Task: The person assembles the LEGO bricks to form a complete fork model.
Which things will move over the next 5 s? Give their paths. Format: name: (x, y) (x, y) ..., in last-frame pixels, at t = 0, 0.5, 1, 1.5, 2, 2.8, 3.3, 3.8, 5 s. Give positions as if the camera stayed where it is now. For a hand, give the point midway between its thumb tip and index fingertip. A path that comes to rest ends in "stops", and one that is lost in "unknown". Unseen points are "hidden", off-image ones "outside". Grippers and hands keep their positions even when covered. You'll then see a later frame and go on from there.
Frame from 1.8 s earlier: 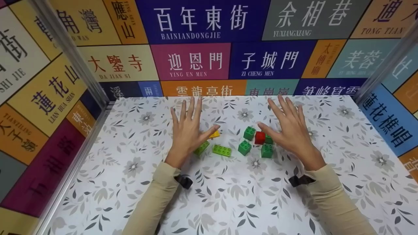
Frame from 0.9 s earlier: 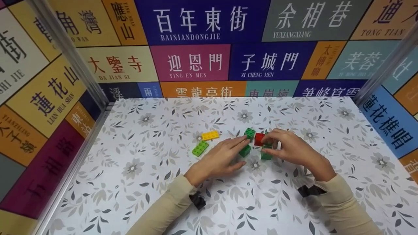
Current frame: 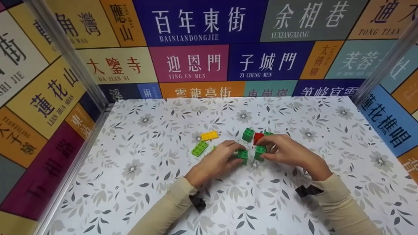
dark green square brick: (260, 153) (251, 147) (243, 150) (240, 154) (238, 154) (239, 154) (239, 154) (239, 154) (242, 142)
left hand: (248, 151) (245, 152) (242, 155) (241, 156) (241, 157) (241, 157) (241, 158) (241, 158) (217, 136)
right hand: (263, 148) (254, 142) (247, 146) (243, 150) (243, 151) (243, 152) (243, 151) (244, 151) (247, 139)

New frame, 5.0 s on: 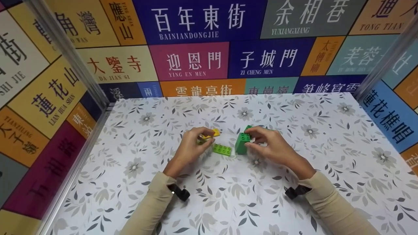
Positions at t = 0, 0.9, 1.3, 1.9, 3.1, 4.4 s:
dark green square brick: (241, 148) (231, 135) stops
dark green square brick: (244, 140) (232, 127) stops
lime green flat plate: hidden (202, 144) (202, 144) (202, 145) (202, 147) (222, 159)
lime green flat plate: (222, 150) (222, 150) (222, 150) (222, 150) (222, 151) (240, 160)
left hand: (218, 134) (208, 137) (209, 139) (210, 140) (211, 142) (231, 157)
right hand: (249, 136) (236, 124) (235, 123) (233, 136) (228, 149) (247, 157)

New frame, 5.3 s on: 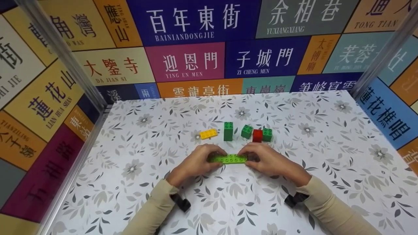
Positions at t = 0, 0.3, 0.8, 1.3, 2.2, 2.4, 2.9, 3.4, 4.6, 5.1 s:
dark green square brick: (267, 135) (267, 135) (267, 135) (267, 135) (267, 134) (268, 131) (264, 123) (255, 130) (244, 153) (243, 154)
right hand: (245, 157) (245, 157) (247, 153) (268, 127) (273, 129) (273, 126) (270, 119) (261, 127) (250, 150) (250, 152)

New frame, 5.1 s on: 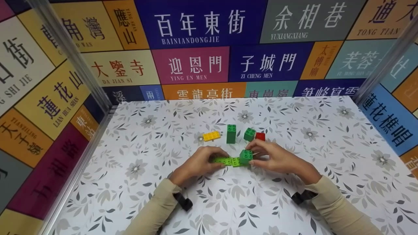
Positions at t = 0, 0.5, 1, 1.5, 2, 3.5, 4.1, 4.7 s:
right hand: (252, 154) (253, 155) (252, 154) (251, 154) (250, 154) (251, 155) (257, 142) (266, 134)

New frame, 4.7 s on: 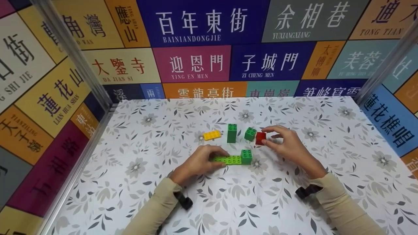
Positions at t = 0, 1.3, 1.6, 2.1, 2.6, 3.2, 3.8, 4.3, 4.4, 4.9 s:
red square brick: (261, 138) (261, 139) (258, 138) (255, 136) (250, 138) (243, 144) (238, 152) (236, 157) stops
right hand: (267, 134) (267, 134) (265, 133) (262, 133) (257, 135) (251, 140) (245, 148) (242, 153) stops

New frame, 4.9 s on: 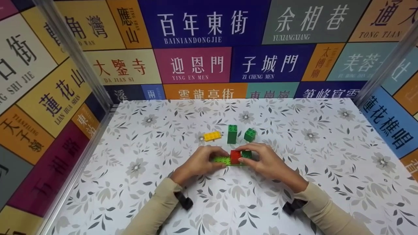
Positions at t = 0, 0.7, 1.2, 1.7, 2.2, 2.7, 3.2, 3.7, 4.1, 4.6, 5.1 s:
right hand: (241, 152) (238, 152) (238, 152) (238, 153) (237, 153) (240, 153) (248, 139) (258, 132) stops

